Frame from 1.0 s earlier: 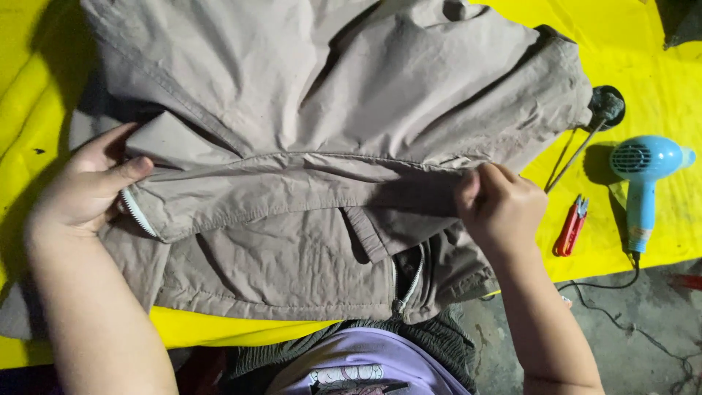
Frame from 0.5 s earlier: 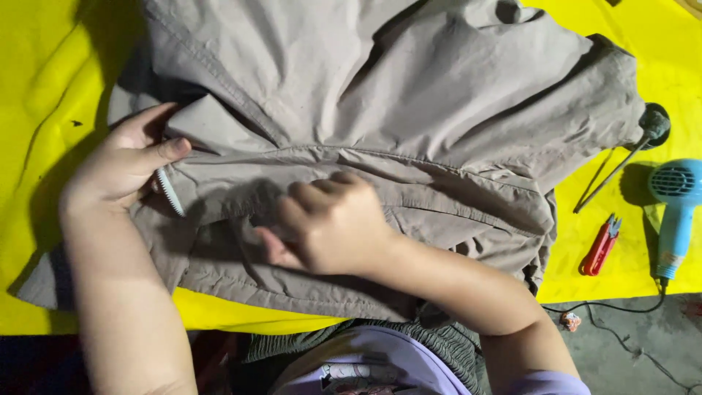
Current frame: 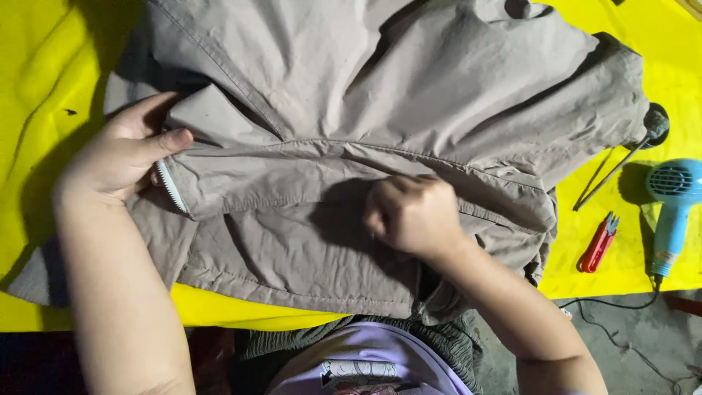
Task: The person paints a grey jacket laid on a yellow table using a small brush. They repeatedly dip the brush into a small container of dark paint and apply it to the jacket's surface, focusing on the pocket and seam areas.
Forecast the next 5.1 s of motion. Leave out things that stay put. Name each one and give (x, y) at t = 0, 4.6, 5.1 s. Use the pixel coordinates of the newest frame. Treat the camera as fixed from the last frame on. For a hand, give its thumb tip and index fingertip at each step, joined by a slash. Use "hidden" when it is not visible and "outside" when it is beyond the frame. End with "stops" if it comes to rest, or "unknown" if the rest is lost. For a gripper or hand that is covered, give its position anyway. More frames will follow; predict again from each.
long-handled dauber brush: (618, 166) outside outside
right hand: (372, 199)/(382, 205) outside outside

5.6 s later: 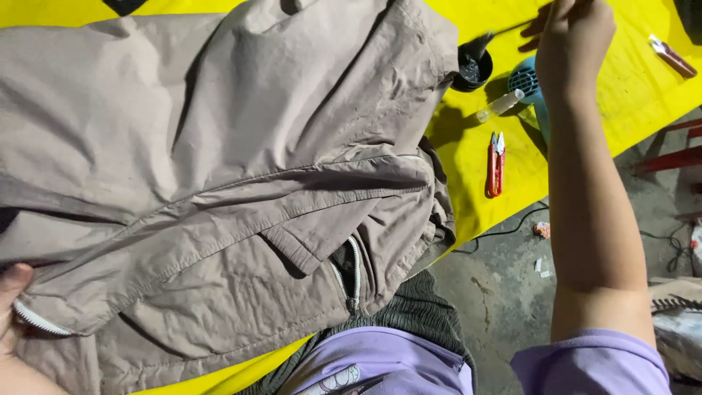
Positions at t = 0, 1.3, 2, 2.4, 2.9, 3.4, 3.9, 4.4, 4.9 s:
grey jacket: hidden (192, 196) (191, 199) (188, 197) (207, 190) (184, 203) (169, 209) (177, 205) (169, 208)
long-handled dauber brush: (521, 24) hidden (103, 294) (298, 205) (434, 212) (117, 290) (154, 273) (354, 210) (291, 241)

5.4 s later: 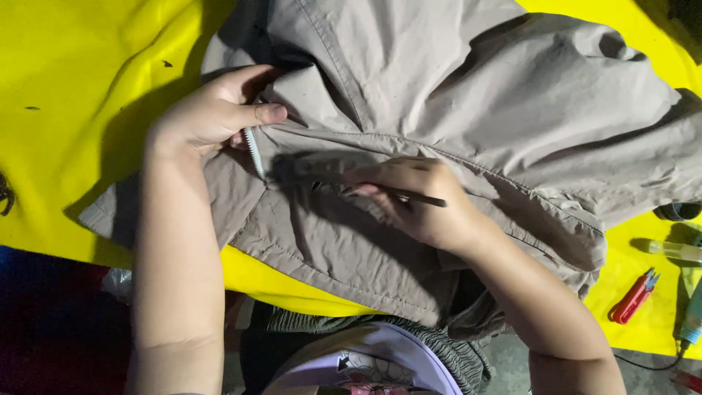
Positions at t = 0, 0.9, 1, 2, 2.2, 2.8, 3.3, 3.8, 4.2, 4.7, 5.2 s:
grey jacket: (406, 140) (413, 143) (412, 144) (427, 149) (426, 149) (414, 146) (412, 142) (424, 140) (419, 138) (412, 134) (409, 136)
long-handled dauber brush: (362, 184) (539, 232) (553, 238) (648, 266) (664, 271) (337, 186) (473, 206) (589, 272) (497, 262) (340, 184) (456, 200)
right hand: (362, 194)/(353, 180) (541, 236)/(530, 225) (556, 239)/(546, 227) (638, 261)/(628, 264) (654, 254)/(637, 261) (350, 225)/(346, 198) (474, 234)/(471, 213) (586, 289)/(581, 275) (501, 309)/(509, 289) (363, 224)/(353, 202) (463, 233)/(460, 210)

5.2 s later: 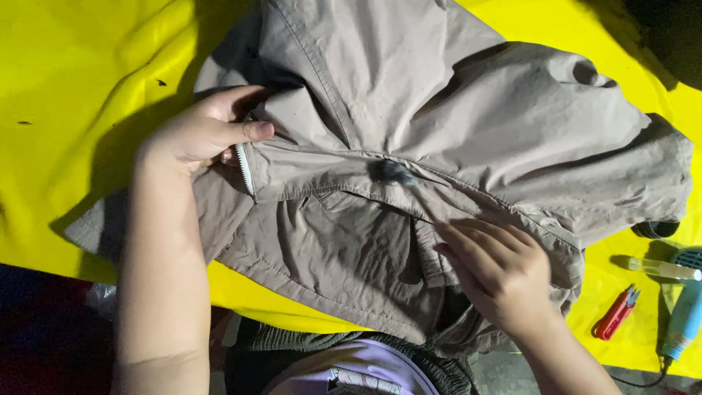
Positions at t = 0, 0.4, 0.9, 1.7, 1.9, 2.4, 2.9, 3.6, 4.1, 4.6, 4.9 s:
grey jacket: (389, 157) (387, 157) (388, 158) (402, 161) (403, 161) (407, 162) (407, 162) (407, 162) (407, 162) (397, 164) (392, 160)
long-handled dauber brush: (433, 219) (550, 277) (428, 253) (529, 259) (582, 279) (492, 242) (393, 191) (494, 227) (552, 270) (586, 306) (374, 238)
left hand: (277, 131)/(283, 96) (271, 130)/(282, 90) (269, 129)/(279, 90) (276, 127)/(283, 89) (272, 129)/(278, 88) (247, 164)/(217, 142) (208, 206)/(175, 189) (210, 207)/(173, 192) (228, 217)/(185, 183) (266, 186)/(258, 185) (233, 180)/(248, 186)
right hand: (440, 252)/(437, 229) (558, 290)/(557, 282) (435, 270)/(424, 249) (537, 262)/(530, 253) (591, 272)/(577, 268) (518, 250)/(491, 240) (402, 211)/(388, 193) (516, 242)/(496, 228) (570, 289)/(560, 274) (597, 305)/(577, 296) (396, 247)/(376, 236)

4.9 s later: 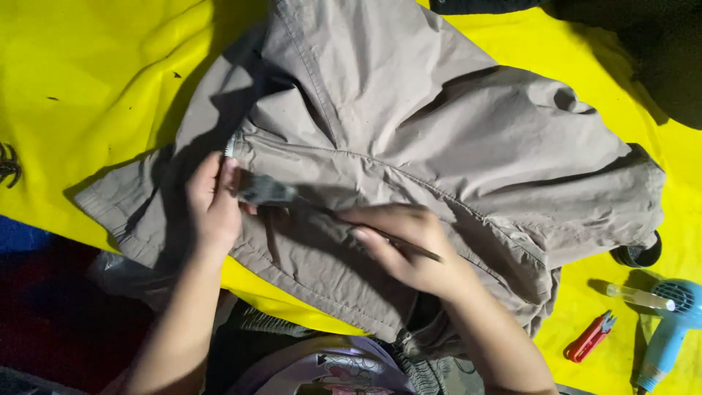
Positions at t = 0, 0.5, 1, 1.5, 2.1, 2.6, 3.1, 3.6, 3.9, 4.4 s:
long-handled dauber brush: (342, 219) (383, 225) (478, 254) (565, 288) (336, 205) (507, 262) (475, 264) (372, 205) (473, 239) (575, 332)
left hand: (229, 162)/(242, 169) (232, 162)/(243, 176) (235, 165)/(243, 185) (234, 164)/(241, 185) (239, 163)/(246, 186) (242, 164)/(241, 193) (232, 161)/(247, 183) (252, 164)/(258, 182) (252, 166)/(257, 182) (247, 179)/(255, 171)
right hand: (360, 229)/(345, 219) (398, 230)/(387, 225) (487, 261)/(475, 247) (563, 285)/(556, 276) (343, 214)/(336, 205) (516, 287)/(505, 262) (489, 312)/(478, 274) (379, 214)/(371, 201) (475, 261)/(472, 243) (582, 331)/(569, 321)

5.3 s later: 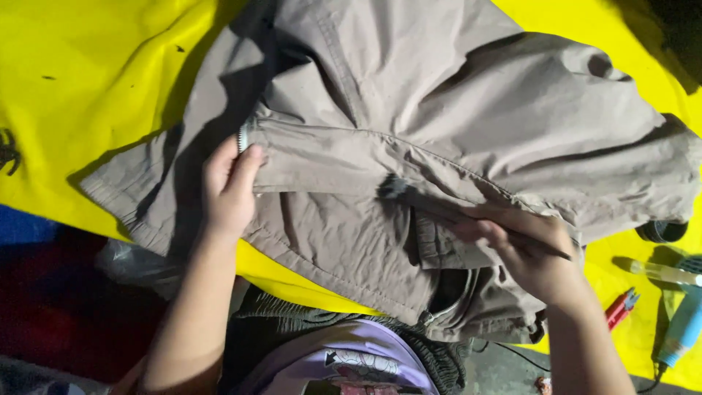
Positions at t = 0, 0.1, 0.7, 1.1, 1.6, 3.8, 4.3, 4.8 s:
grey jacket: (395, 140) (396, 141) (396, 141) (396, 137) (393, 137) hidden (423, 131) (408, 142)
long-handled dauber brush: (477, 221) (497, 231) (577, 257) (341, 188) (532, 245) (646, 254) stops
small clear spray bottle: (667, 273) (667, 273) (667, 273) (667, 273) (667, 273) (684, 272) (591, 215) (435, 122)
left hand: (255, 148)/(261, 158) (253, 149)/(260, 157) (253, 146)/(261, 146) (245, 142)/(253, 165) (244, 139)/(247, 168) unknown
right hand: (479, 228)/(468, 215) (503, 237)/(491, 221) (566, 257)/(556, 242) (349, 199)/(344, 194) (542, 259)/(535, 235) (694, 274)/outside unknown

